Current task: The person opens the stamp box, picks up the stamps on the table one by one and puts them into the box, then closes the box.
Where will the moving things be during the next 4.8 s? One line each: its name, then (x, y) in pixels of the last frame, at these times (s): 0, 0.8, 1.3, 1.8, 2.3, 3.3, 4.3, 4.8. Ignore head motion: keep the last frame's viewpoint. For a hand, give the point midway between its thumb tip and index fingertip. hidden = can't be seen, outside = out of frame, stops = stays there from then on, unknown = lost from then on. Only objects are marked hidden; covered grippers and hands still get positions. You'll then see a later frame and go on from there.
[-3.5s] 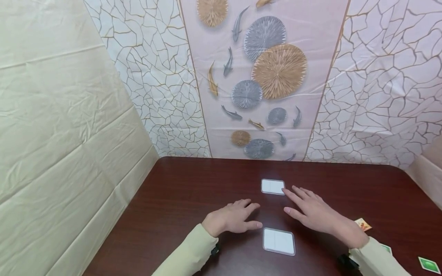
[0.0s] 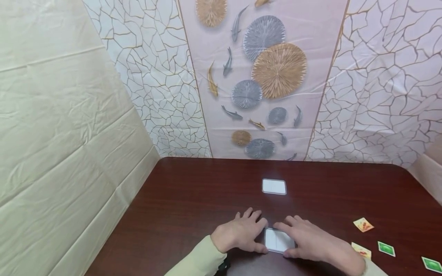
clear plastic stamp box lid: (280, 241) (279, 240) (279, 240) (280, 239) (280, 238) (282, 233) (284, 228) (286, 227)
right hand: (280, 240) (280, 243) (282, 243) (285, 244) (285, 244) (290, 240) (292, 235) (293, 234)

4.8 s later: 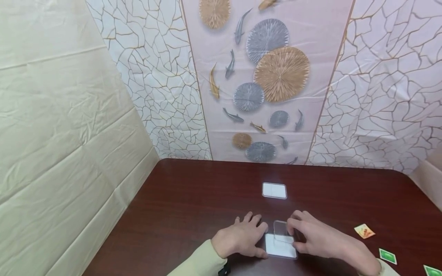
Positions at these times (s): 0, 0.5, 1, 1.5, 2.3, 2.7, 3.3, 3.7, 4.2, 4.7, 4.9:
clear plastic stamp box lid: (287, 232) (285, 227) (283, 220) (281, 217) (277, 219) stops
right hand: (294, 240) (293, 233) (290, 226) (288, 223) (283, 223) (282, 223) (281, 224) (282, 224) (283, 223) (285, 218) (286, 214)

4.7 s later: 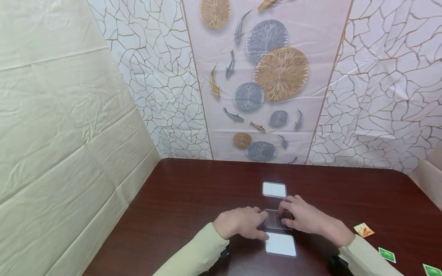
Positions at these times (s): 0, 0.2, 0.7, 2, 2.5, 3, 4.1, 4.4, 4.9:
left hand: (271, 228) (271, 223) (270, 212) (266, 191) (266, 189) (267, 188) stops
right hand: (285, 216) (286, 212) (283, 201) (282, 188) (281, 188) (278, 187) (274, 190) stops

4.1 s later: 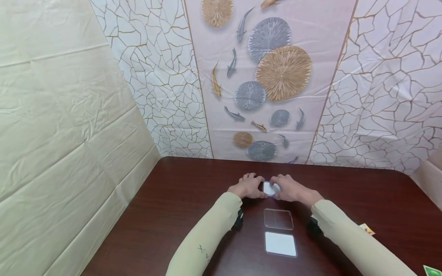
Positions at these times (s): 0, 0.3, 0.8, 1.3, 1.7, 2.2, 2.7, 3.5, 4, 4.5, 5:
clear plastic stamp box lid: (274, 189) (274, 189) (274, 190) (275, 189) (274, 190) (274, 189) (274, 188) (276, 185) (276, 181) (276, 178) (274, 176)
right hand: (275, 190) (275, 190) (275, 190) (276, 191) (276, 191) (277, 191) (278, 190) (280, 186) (280, 182) (280, 179) (277, 178)

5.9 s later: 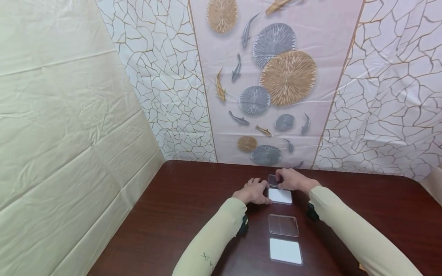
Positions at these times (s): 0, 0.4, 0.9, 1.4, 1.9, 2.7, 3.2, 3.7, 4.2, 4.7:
right hand: (281, 183) (282, 183) (283, 182) (288, 185) (294, 189) (302, 196) (311, 205) (322, 211) (334, 216) (347, 221)

